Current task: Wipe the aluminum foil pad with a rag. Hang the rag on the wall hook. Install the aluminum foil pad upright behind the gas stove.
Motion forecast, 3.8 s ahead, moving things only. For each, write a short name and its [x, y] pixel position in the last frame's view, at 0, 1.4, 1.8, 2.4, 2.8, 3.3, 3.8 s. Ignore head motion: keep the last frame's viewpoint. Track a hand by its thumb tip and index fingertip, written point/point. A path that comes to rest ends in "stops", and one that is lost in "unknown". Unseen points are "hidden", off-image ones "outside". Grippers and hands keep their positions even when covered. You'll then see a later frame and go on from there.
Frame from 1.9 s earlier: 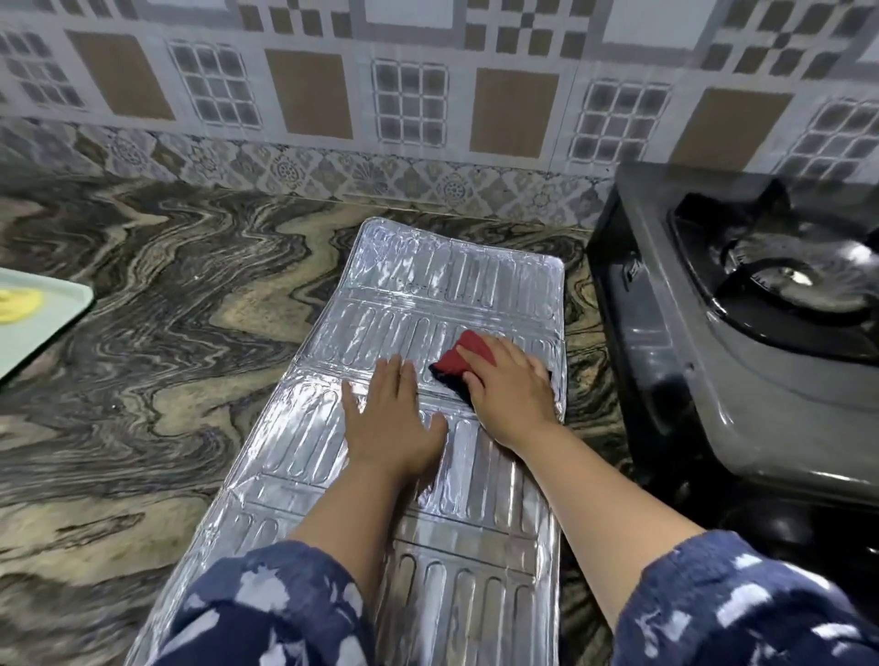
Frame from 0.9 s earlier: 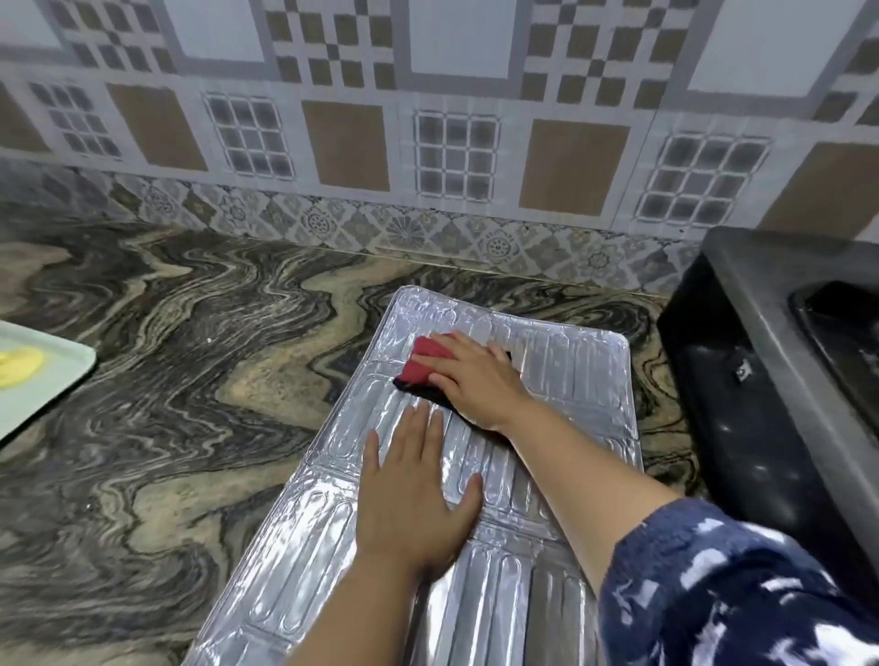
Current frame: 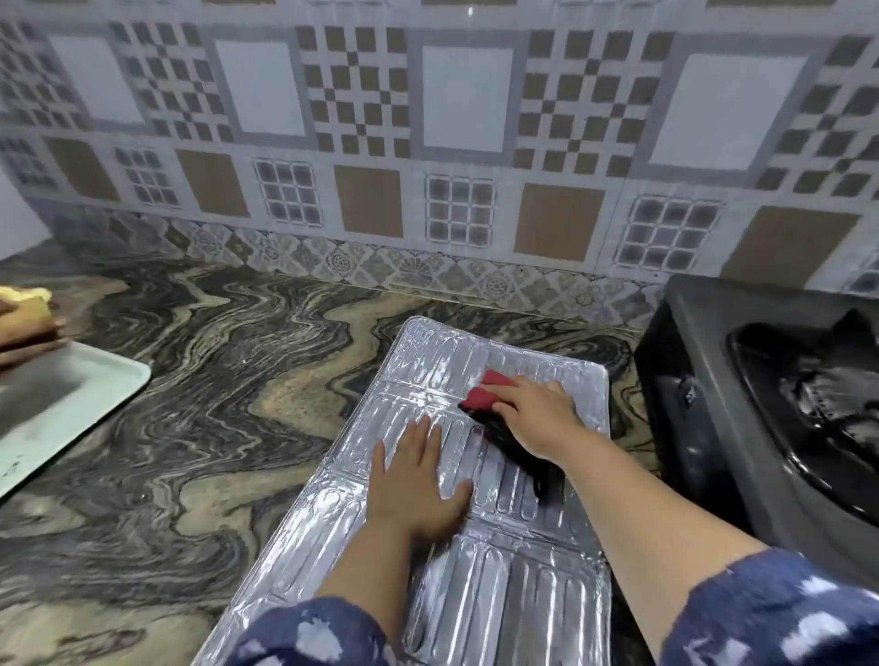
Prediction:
aluminum foil pad: [460, 549] [460, 549] [460, 549] [460, 549] [460, 549] [460, 549] [407, 639]
red rag with black trim: [489, 395] outside outside outside stops
left hand: [472, 473]/[436, 418] outside outside [620, 6]/outside [524, 286]/[536, 279] [306, 611]/[323, 557] outside
right hand: [493, 397]/[476, 382] outside outside [712, 3]/outside [597, 300]/[559, 281] [426, 561]/[387, 540] outside/[198, 638]

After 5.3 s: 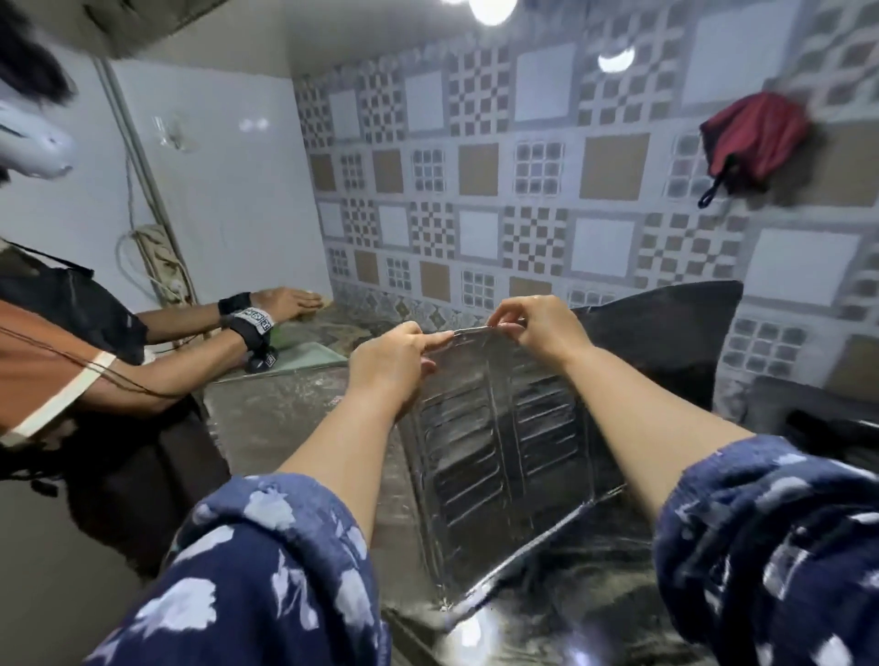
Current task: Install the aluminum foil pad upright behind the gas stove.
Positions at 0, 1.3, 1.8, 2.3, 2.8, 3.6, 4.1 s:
aluminum foil pad: [505, 439] [606, 339] [753, 315] outside outside outside outside
left hand: [435, 354]/[453, 325] [549, 263]/[553, 253] [647, 234]/[678, 214] [741, 233]/[775, 213] [751, 254]/[801, 224] [798, 269]/[827, 253] [793, 279]/[832, 254]
right hand: [499, 328]/[487, 325] [684, 260]/[657, 256] [834, 214]/[795, 210] outside outside outside outside

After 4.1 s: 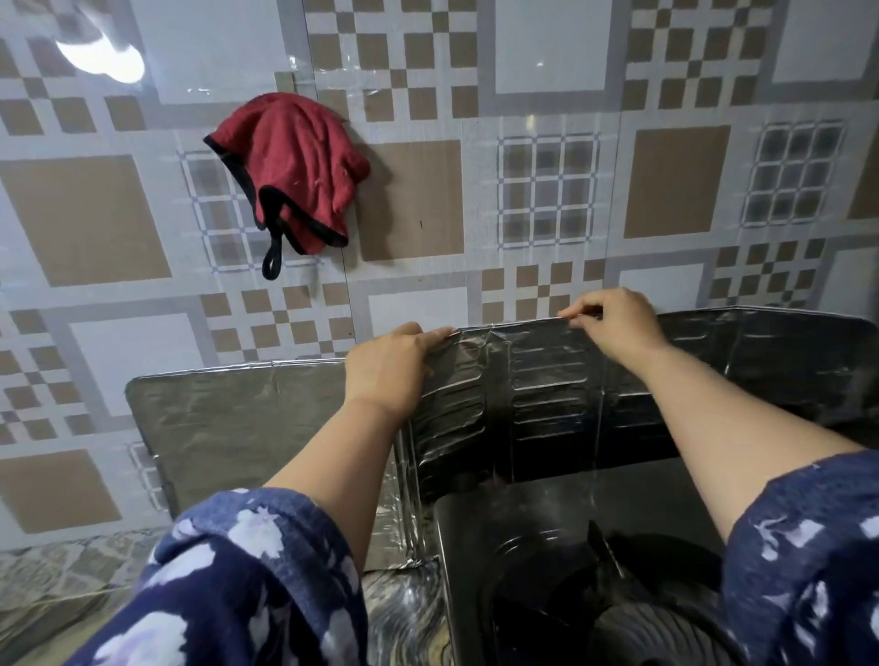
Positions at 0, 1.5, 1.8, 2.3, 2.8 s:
aluminum foil pad: [556, 398] [472, 427] [464, 429] [467, 433] [638, 409]
left hand: [425, 357]/[450, 317] [347, 385]/[369, 336] [311, 416]/[348, 371] [346, 435]/[374, 386] [373, 455]/[389, 420]
right hand: [570, 321]/[557, 315] [450, 338]/[430, 331] [459, 340]/[435, 335] [458, 350]/[431, 336] [492, 446]/[472, 415]

